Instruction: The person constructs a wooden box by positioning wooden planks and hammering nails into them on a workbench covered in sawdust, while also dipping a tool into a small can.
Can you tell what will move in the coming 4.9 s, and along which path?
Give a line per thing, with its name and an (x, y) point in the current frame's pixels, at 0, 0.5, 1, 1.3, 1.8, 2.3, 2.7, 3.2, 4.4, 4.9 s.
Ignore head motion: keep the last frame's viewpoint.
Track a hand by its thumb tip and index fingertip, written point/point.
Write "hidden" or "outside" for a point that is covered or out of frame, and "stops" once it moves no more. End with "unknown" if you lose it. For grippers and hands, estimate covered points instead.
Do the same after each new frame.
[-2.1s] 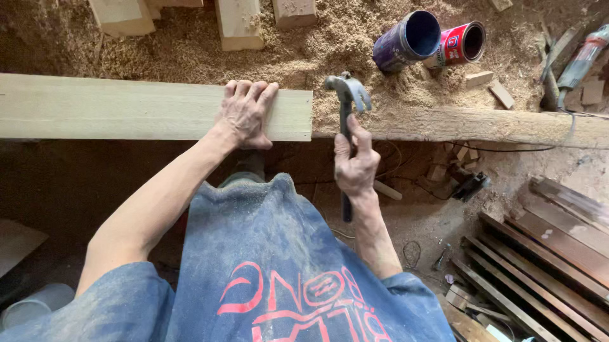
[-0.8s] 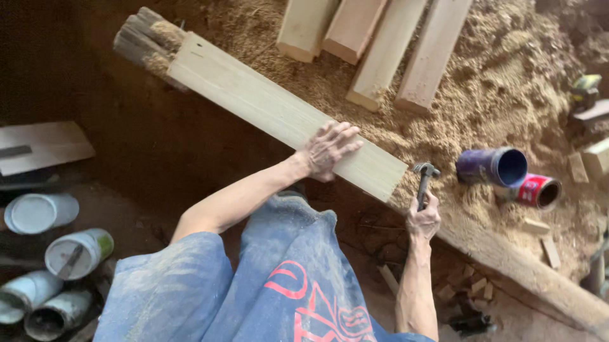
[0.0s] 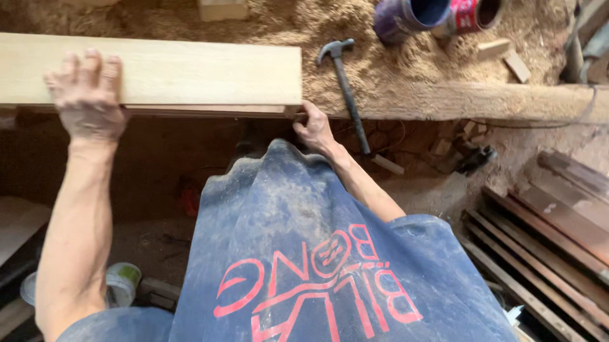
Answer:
claw hammer: (346, 90) (346, 90) (346, 90) (346, 90) (346, 90) (346, 90) (346, 90) (346, 90) (328, 112) (348, 113)
long wooden box frame: (143, 74) (148, 67) (141, 67) (136, 64) (137, 77) (135, 74) (128, 118) (155, 129) (158, 140) (157, 121)
left hand: (103, 76)/(107, 65) (89, 56)/(104, 44) (102, 42)/(113, 35) (120, 34)/(124, 23) (172, 109)/(139, 75) (130, 94)/(130, 78) (131, 124)/(117, 112) (155, 117)/(132, 109) (300, 130)/(284, 97) (299, 115)/(291, 96)
right hand: (299, 123)/(293, 109) (294, 121)/(297, 98) (294, 103)/(299, 88) (294, 99)/(298, 91) (283, 90)/(299, 66) (281, 75)/(296, 33) (295, 83)/(296, 57) (310, 93)/(309, 100) (324, 114)/(330, 97) (339, 107)/(342, 92)

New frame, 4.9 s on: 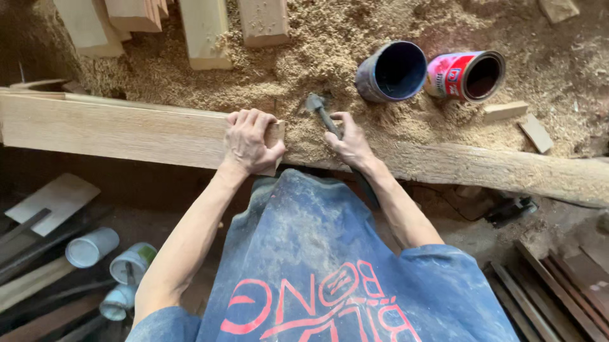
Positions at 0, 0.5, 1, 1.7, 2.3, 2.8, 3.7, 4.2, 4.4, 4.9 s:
claw hammer: (339, 140) (345, 99) (341, 108) (355, 82) (355, 82) (355, 82) (357, 100) (352, 127) (333, 131) (330, 137)
long wooden box frame: (138, 131) (148, 98) (152, 86) (151, 110) (147, 124) (149, 124) (138, 132) (132, 133) (132, 133) (127, 129)
small metal nail: hidden hidden hidden hidden hidden (332, 147) (279, 103) (279, 105) stops
left hand: (279, 138)/(272, 119) (289, 121)/(281, 106) (290, 117)/(283, 105) (300, 123)/(290, 111) (300, 121)/(291, 113) (333, 151)/(329, 145) (280, 106)/(275, 97) (278, 106)/(270, 95) (276, 108)/(262, 92) (276, 109)/(260, 94)
right hand: (328, 133)/(333, 118) (333, 91)/(325, 79) (329, 96)/(321, 85) (301, 91)/(295, 87) (335, 110)/(339, 112) (333, 144)/(343, 145) (356, 110)/(357, 102) (339, 125)/(335, 92) (322, 132)/(313, 101) (316, 139)/(304, 115)

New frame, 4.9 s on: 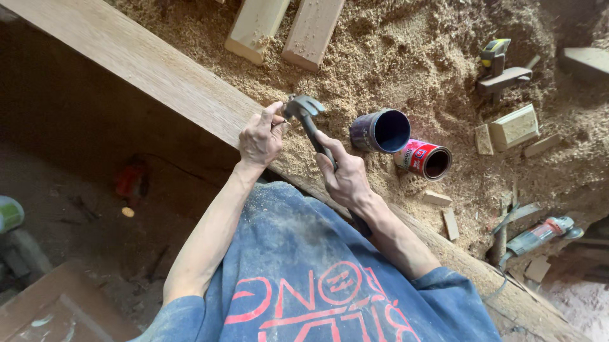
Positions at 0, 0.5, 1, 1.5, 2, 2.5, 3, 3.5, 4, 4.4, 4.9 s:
claw hammer: (330, 160) (342, 167) (331, 162) (327, 162) (341, 162) (330, 159) (311, 174) (309, 181) (305, 186) (317, 176) (317, 172)
long wooden box frame: (147, 68) (153, 66) (180, 53) (193, 48) (181, 62) (167, 57) (133, 55) (124, 50) (123, 52) (131, 53) (150, 64)
left hand: (283, 120)/(278, 101) (290, 158)/(284, 110) (290, 148)/(288, 124) (286, 145)/(285, 125) (274, 168)/(275, 131) (276, 169)/(273, 135) (278, 153)/(267, 127) (280, 143)/(270, 124) (281, 147)/(266, 125) (283, 148)/(270, 126) (272, 151)/(263, 135)
right hand: (319, 156)/(319, 133) (335, 157)/(337, 138) (328, 144)/(326, 133) (322, 148)/(317, 138) (334, 146)/(332, 136) (320, 149)/(320, 135) (305, 178)/(318, 156) (300, 179)/(307, 168) (296, 182)/(298, 176) (314, 170)/(322, 152) (312, 157)/(312, 147)

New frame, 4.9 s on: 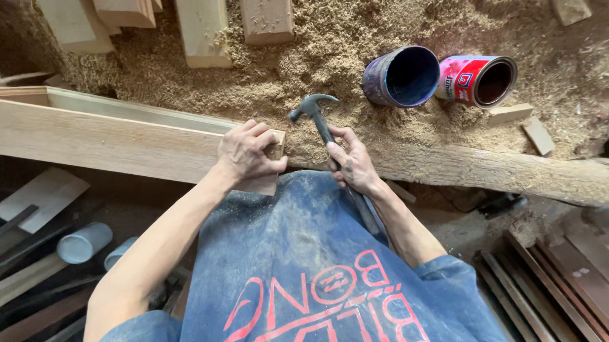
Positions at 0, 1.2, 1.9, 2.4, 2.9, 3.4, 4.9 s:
claw hammer: (339, 160) (364, 147) (348, 147) (341, 146) (351, 142) (369, 141) (362, 118)
long wooden box frame: (133, 138) (136, 128) (158, 125) (146, 119) (140, 121) (140, 131) (139, 103)
left hand: (284, 156)/(269, 144) (259, 99)/(261, 104) (266, 94)/(265, 94) (266, 93)/(262, 93) (265, 96)/(262, 93) (294, 114)/(283, 116) (270, 86)/(268, 81)
right hand: (327, 147)/(325, 132) (349, 157)/(347, 135) (334, 158)/(327, 145) (328, 162)/(321, 151) (331, 161)/(326, 145) (353, 148)/(354, 126) (352, 117)/(359, 105)

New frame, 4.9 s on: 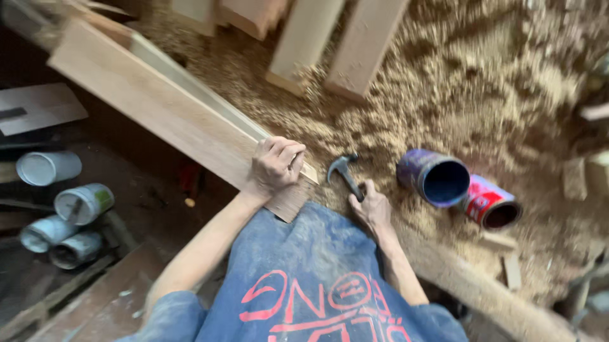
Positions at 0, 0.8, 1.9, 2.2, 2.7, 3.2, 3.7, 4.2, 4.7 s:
long wooden box frame: (181, 119) (162, 123) (209, 121) (214, 123) (209, 119) (209, 120) (224, 132) (232, 119) (198, 118)
left hand: (298, 151)/(298, 146) (188, 169)/(187, 165) (312, 205)/(302, 180) (320, 202)/(303, 179) (255, 143)/(248, 154) (229, 178)/(244, 161) (235, 185)/(239, 172) (261, 170)/(264, 170) (298, 183)/(283, 170)
right hand: (351, 195)/(362, 186) (310, 185)/(314, 179) (446, 167)/(453, 163) (437, 172)/(443, 167) (441, 176)/(442, 171) (454, 183)/(455, 169) (422, 171)/(428, 166) (419, 170)/(430, 168) (425, 167)/(439, 169)

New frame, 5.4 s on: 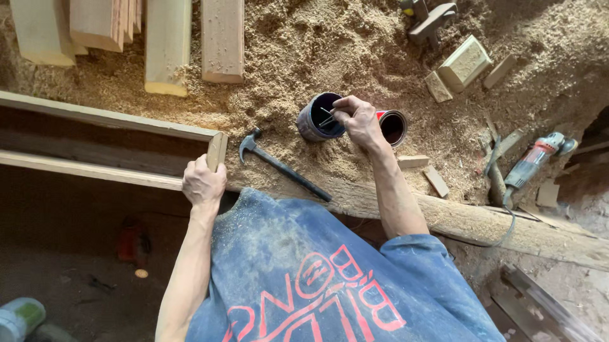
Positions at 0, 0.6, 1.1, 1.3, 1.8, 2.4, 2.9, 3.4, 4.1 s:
long wooden box frame: (105, 143) (116, 153) (102, 156) (62, 155) stops
red tin can: (390, 127) (390, 127) (373, 137) (367, 134) (355, 142) (361, 144) (365, 144) (345, 140) (337, 150)
small bunch of nails: (327, 116) (365, 110) hidden hidden hidden hidden hidden hidden hidden
left hand: (218, 164)/(207, 157) (219, 168)/(207, 161) (208, 184)/(192, 179) (164, 209)/(159, 207) (144, 219)/(142, 217) (139, 203)/(137, 202) (155, 210)/(152, 207) (165, 220)/(164, 218) (170, 226)/(170, 224)
right hand: (336, 113)/(335, 105) (367, 106)/(366, 108) (360, 141)/(364, 141) (356, 146)/(359, 146) (353, 152)/(353, 152) (374, 143)/(372, 139) (366, 135)/(369, 132) (325, 127)/(328, 122) (325, 131)/(329, 124)

